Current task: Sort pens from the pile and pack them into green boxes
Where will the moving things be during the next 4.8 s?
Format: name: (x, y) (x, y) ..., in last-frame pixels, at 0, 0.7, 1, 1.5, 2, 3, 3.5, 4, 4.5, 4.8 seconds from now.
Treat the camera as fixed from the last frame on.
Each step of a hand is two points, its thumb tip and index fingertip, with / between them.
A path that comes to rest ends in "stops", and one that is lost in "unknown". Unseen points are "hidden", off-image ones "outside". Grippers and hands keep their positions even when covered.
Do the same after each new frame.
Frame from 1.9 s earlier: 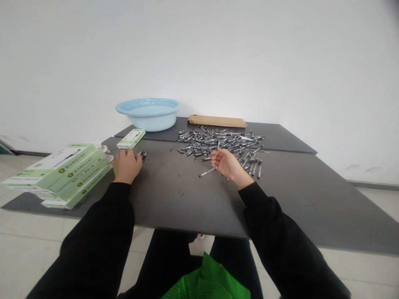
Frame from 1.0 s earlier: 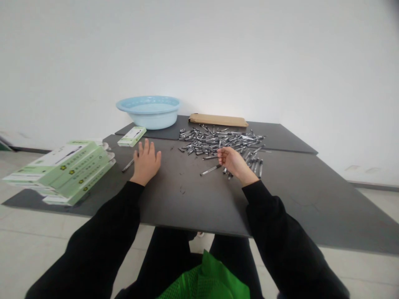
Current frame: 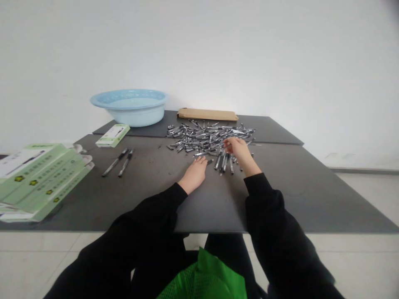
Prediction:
thin pen ink refill: (255, 144) (255, 144) (255, 144) (255, 144) (257, 143) (265, 162) (253, 147) (246, 147) (241, 150) (240, 151)
left hand: (202, 169)/(207, 161) (194, 163)/(199, 158) (192, 157)/(197, 151) (189, 153)/(192, 149) (190, 155)/(194, 154) (192, 157)/(196, 154) (218, 158)/(219, 159) (216, 163)/(219, 166) (218, 165)/(220, 171) (218, 166)/(219, 173)
right hand: (227, 140)/(224, 143) (256, 175)/(265, 167) (262, 167)/(266, 160) (260, 154)/(263, 148) (257, 148)/(256, 145) (267, 169)/(271, 174) (260, 131)/(261, 142) (237, 137)/(236, 150) (231, 141)/(232, 155) (230, 142)/(231, 156)

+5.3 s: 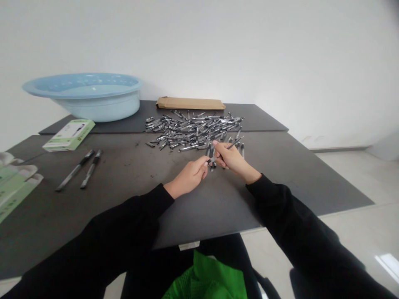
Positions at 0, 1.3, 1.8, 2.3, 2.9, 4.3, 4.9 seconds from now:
thin pen ink refill: (227, 149) (235, 144) (234, 144) (241, 143) (236, 146) (220, 146) hidden
left hand: (209, 163)/(208, 173) (209, 164)/(211, 171) (210, 164)/(212, 171) (210, 163)/(211, 168) (210, 165)/(211, 170) (207, 163)/(206, 170) (204, 152)/(206, 161)
right hand: (214, 140)/(218, 155) (219, 136)/(223, 152) (217, 138)/(223, 153) (222, 134)/(228, 150) (219, 138)/(223, 153) (210, 146)/(212, 154) (206, 148)/(209, 156)

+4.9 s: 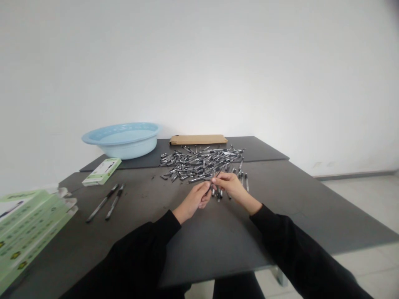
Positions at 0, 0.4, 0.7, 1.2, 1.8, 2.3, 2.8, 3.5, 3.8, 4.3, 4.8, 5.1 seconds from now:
clear pen barrel with black grip: (206, 191) (188, 180) (164, 173) (172, 177) (176, 179) (189, 186) stops
small pen tip: hidden hidden hidden (191, 177) (194, 165) (213, 161) (210, 164) (208, 166) (208, 166) (208, 166) (198, 177) (198, 177)
left hand: (210, 183)/(213, 191) (194, 170)/(194, 175) (171, 160)/(171, 166) (180, 165)/(180, 171) (185, 169)/(184, 176) (198, 179)/(196, 187) stops
right hand: (211, 179)/(215, 186) (208, 174)/(205, 175) (198, 173)/(194, 174) (194, 176)/(192, 177) (198, 167)/(194, 167) (216, 161)/(213, 160) (211, 165)/(209, 164) (208, 167)/(207, 166) (208, 167)/(207, 167) (207, 167)/(207, 168) (198, 176)/(199, 179) (197, 177)/(199, 181)

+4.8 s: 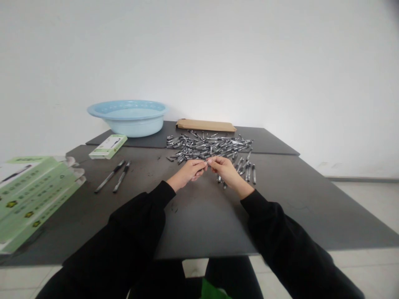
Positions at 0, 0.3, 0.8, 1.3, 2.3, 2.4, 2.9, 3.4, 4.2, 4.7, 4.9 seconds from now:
clear pen barrel with black grip: (199, 171) (199, 171) (198, 170) (199, 170) (206, 169) stops
left hand: (208, 164)/(205, 171) (207, 163)/(205, 170) (203, 167)/(207, 170) (204, 168)/(205, 171) (212, 165)/(213, 166) (209, 163)/(212, 169) (210, 164)/(211, 173) (210, 163)/(210, 169) (210, 164)/(212, 169) stops
right hand: (208, 160)/(207, 163) (207, 161)/(207, 165) (206, 161)/(205, 165) (206, 162)/(204, 165) (214, 154)/(213, 158) (214, 154)/(213, 159) (222, 149)/(220, 153) stops

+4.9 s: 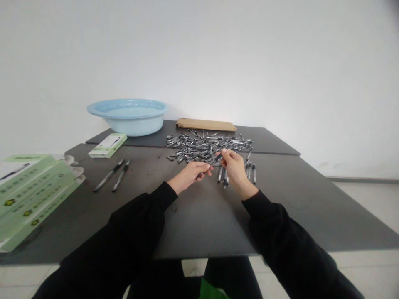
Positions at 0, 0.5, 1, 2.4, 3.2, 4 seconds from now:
clear pen barrel with black grip: (209, 167) (209, 166) (181, 137) (146, 156) (181, 171) (185, 172)
clear and black pen cap: hidden hidden hidden (171, 159) (205, 166) (202, 170)
left hand: (212, 166)/(212, 171) (212, 166)/(213, 174) (181, 143)/(183, 148) (146, 159)/(148, 162) (178, 173)/(173, 179) (183, 175)/(174, 181)
right hand: (222, 148)/(218, 155) (223, 148)/(220, 154) (212, 154)/(213, 158) (173, 158)/(175, 160) (210, 166)/(210, 164) (208, 170)/(206, 169)

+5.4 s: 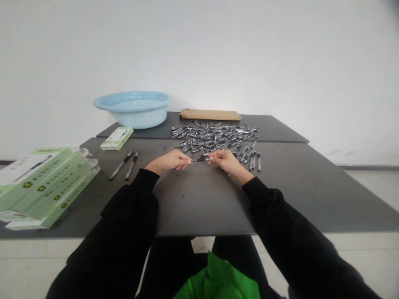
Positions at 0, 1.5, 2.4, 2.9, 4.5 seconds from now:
clear pen barrel with black grip: (193, 161) (125, 160) (124, 165) hidden (122, 166)
clear and black pen cap: (204, 159) (131, 151) (130, 156) hidden (132, 155)
left hand: (193, 164)/(187, 170) (125, 160)/(123, 164) (128, 165)/(121, 164) (139, 155)/(131, 148) (205, 153)/(196, 143)
right hand: (209, 159)/(208, 159) (214, 156)/(210, 158) (213, 161)/(209, 164) (212, 163)/(209, 167) unknown

